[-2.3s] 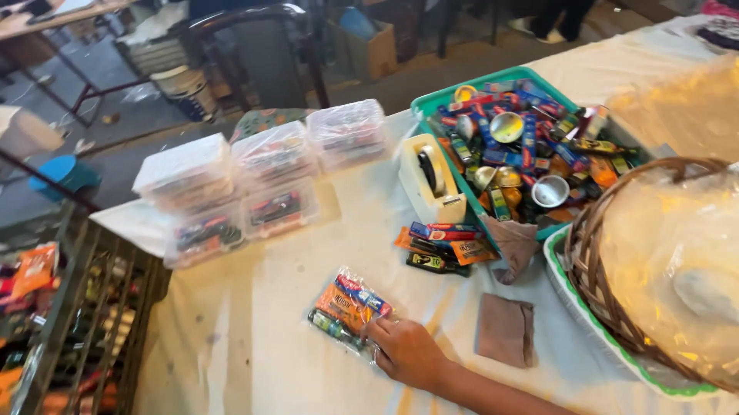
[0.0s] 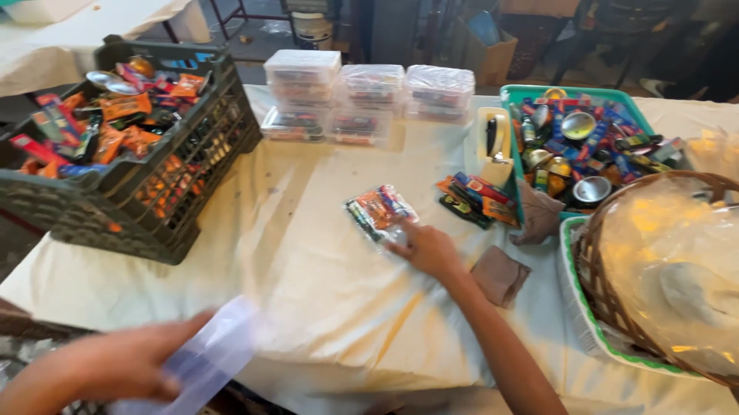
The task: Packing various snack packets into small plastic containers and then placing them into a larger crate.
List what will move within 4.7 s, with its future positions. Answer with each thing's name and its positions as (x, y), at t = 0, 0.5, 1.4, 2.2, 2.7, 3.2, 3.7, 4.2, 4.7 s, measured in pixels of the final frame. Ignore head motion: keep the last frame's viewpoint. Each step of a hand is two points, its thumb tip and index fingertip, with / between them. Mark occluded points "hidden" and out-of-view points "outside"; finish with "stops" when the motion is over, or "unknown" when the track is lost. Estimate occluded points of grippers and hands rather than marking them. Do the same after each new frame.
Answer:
clear plastic container with hinged lid: hidden (377, 192) (402, 208) (403, 196) (375, 201) (370, 229) (335, 177) (293, 173) (303, 177)
clear bag of assorted packets: (382, 216) (320, 204) (320, 204) (320, 204) (320, 204) (320, 204) (320, 204) (325, 203) (325, 208)
right hand: (389, 245)/(394, 217) (427, 217)/(429, 195) (451, 195)/(435, 182) (454, 197)/(453, 170) (410, 240)/(433, 170) (404, 264)/(393, 194) (398, 235)/(423, 180) (397, 253)/(391, 244) (391, 258)/(388, 250)

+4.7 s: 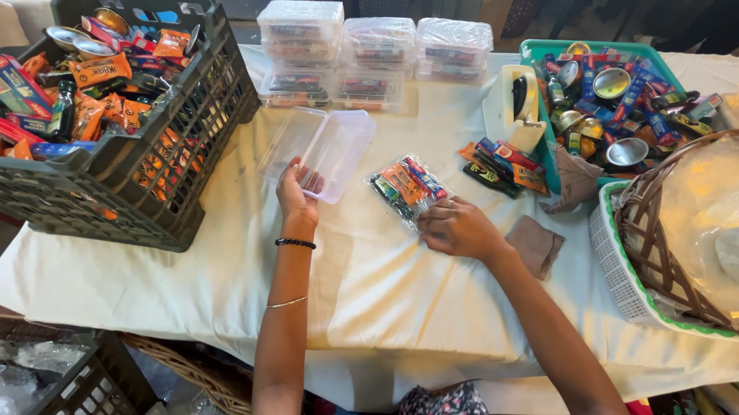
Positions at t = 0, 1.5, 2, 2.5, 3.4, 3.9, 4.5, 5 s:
clear plastic container with hinged lid: (323, 152) (385, 174) (429, 182) (440, 184) (440, 184) (440, 184) (440, 184) (433, 176)
clear bag of assorted packets: (409, 190) (440, 163) (455, 151) (414, 169) (430, 192) (447, 192) (437, 193) (424, 192)
left hand: (294, 166)/(297, 157) (380, 206)/(385, 192) (414, 207)/(413, 200) (381, 165)/(424, 177) (401, 172)/(397, 172) (423, 205)/(435, 193) (426, 209)/(426, 192) (395, 174)/(377, 145)
right hand: (427, 237)/(423, 230) (489, 126)/(484, 119) (496, 116)/(496, 109) (448, 154)/(446, 150) (456, 187)/(448, 175) (455, 193)/(485, 158) (456, 222)/(454, 197) (461, 166)/(464, 152)

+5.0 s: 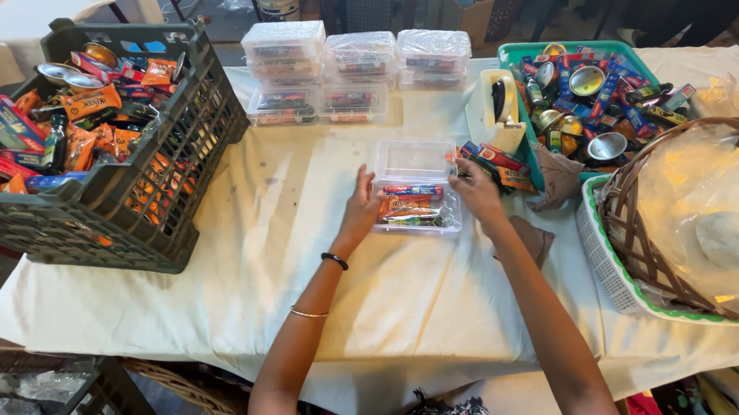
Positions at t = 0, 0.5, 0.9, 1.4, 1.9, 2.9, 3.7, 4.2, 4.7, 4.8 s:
clear plastic container with hinged lid: (416, 194) (412, 188) (409, 208) (414, 210) (408, 208) (419, 135) (424, 99) stops
clear bag of assorted packets: (413, 206) (413, 206) (413, 206) (413, 206) (413, 206) (418, 139) (421, 98) stops
small folded brown cloth: (530, 243) (530, 243) (530, 243) (530, 243) (530, 243) (530, 243) (530, 243) (527, 235) (431, 205) (419, 205)
small dark green bottle: hidden hidden hidden hidden hidden hidden hidden (482, 186) (412, 212) (413, 210)
left hand: (382, 191)/(361, 163) (376, 181)/(357, 169) (345, 176)/(369, 166) (377, 217)/(388, 182) (385, 242)/(388, 184) (393, 210)/(368, 184) (392, 212)/(379, 188) (455, 193)/(463, 169) (422, 223)/(423, 192) (417, 222)/(412, 180)
right hand: (447, 179)/(449, 164) (468, 165)/(471, 149) (455, 172)/(442, 182) (447, 201)/(431, 175) (434, 253)/(417, 189) (446, 153)/(447, 129) (460, 112)/(453, 99) (516, 248)/(517, 233) (434, 221)/(434, 205) (423, 228)/(414, 201)

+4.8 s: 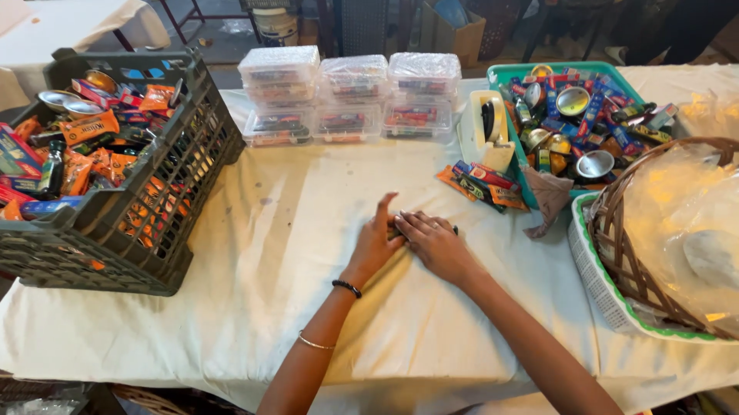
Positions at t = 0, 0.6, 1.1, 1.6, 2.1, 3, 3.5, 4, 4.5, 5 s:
small folded brown cloth: (406, 225) (437, 224) (407, 223) (450, 219) (418, 227) (414, 228) (442, 209) (428, 226) (428, 218) (433, 219)
small dark green bottle: (404, 228) (415, 225) (402, 225) (420, 218) (405, 227) (397, 227) (419, 224) (411, 221) (437, 227) (453, 210)
left hand: (408, 239)/(403, 199) (402, 221)/(397, 203) (398, 219)/(391, 203) (400, 218)/(390, 203) (410, 235)/(404, 205) (404, 238)/(398, 201) (407, 237)/(405, 218) (410, 228)/(408, 212) (421, 234)/(428, 216) (432, 234)/(423, 213)
right hand: (413, 245)/(404, 219) (446, 232)/(427, 214) (417, 241)/(402, 213) (452, 221)/(444, 207) (426, 238)/(411, 220) (411, 245)/(398, 219) (444, 220)/(432, 209) (416, 225)/(429, 223) (416, 227)/(425, 235) (441, 203)/(440, 199)

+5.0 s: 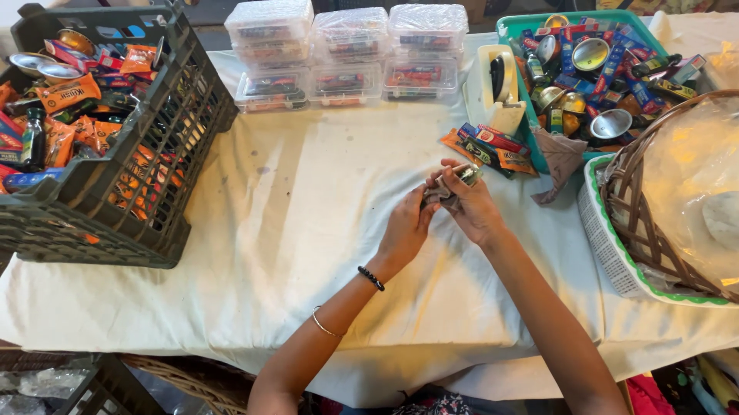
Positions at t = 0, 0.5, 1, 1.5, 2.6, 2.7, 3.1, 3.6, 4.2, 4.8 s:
small folded brown cloth: (439, 190) (466, 192) (445, 195) (461, 173) (422, 208) (421, 205) (421, 207) (428, 205) (427, 214) (426, 214)
small dark green bottle: (460, 180) (452, 194) (418, 195) (422, 197) (409, 199) (407, 197) (406, 199) (415, 201) (407, 192) (407, 198)
left hand: (437, 205)/(427, 184) (428, 207)/(425, 193) (420, 201)/(417, 191) (407, 193)/(413, 190) (414, 191)/(410, 195) (413, 191)/(409, 194) (414, 195)/(413, 193) (413, 197)/(410, 191) (410, 197)/(405, 181) (414, 197)/(409, 194)
right hand: (447, 172)/(445, 167) (463, 170)/(469, 166) (445, 187)/(445, 176) (454, 166)/(466, 171) (411, 218)/(418, 208) (410, 216)/(418, 204) (410, 210)/(425, 198) (413, 214)/(431, 199) (420, 199)/(428, 212) (419, 196)/(430, 207)

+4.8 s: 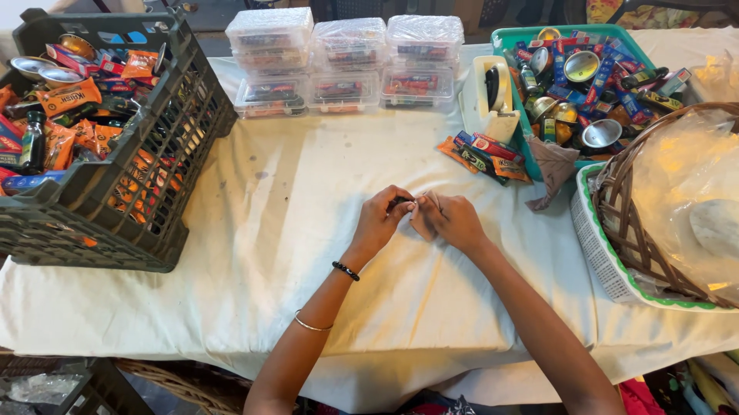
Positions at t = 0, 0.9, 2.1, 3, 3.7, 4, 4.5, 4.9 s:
small folded brown cloth: (424, 219) (529, 185) hidden (542, 198) (465, 183) (474, 177) (413, 203) (454, 189)
small dark green bottle: (405, 203) (300, 174) (324, 176) stops
orange sachet: (510, 169) hidden hidden hidden (431, 204) (421, 194) (404, 203) (424, 192)
left hand: (412, 202)/(407, 199) (320, 173)/(321, 164) (397, 209)/(401, 207) (415, 211)/(418, 195) (438, 228)/(437, 197) (423, 213)/(433, 199) (373, 177)/(418, 181) (410, 196)/(419, 190)
right hand: (418, 201)/(428, 212) (491, 174)/(485, 158) (495, 173)/(503, 163) (487, 183)/(487, 178) (449, 184)/(449, 175) (470, 167)/(465, 161) (403, 220)/(405, 179) (439, 186)/(433, 170)

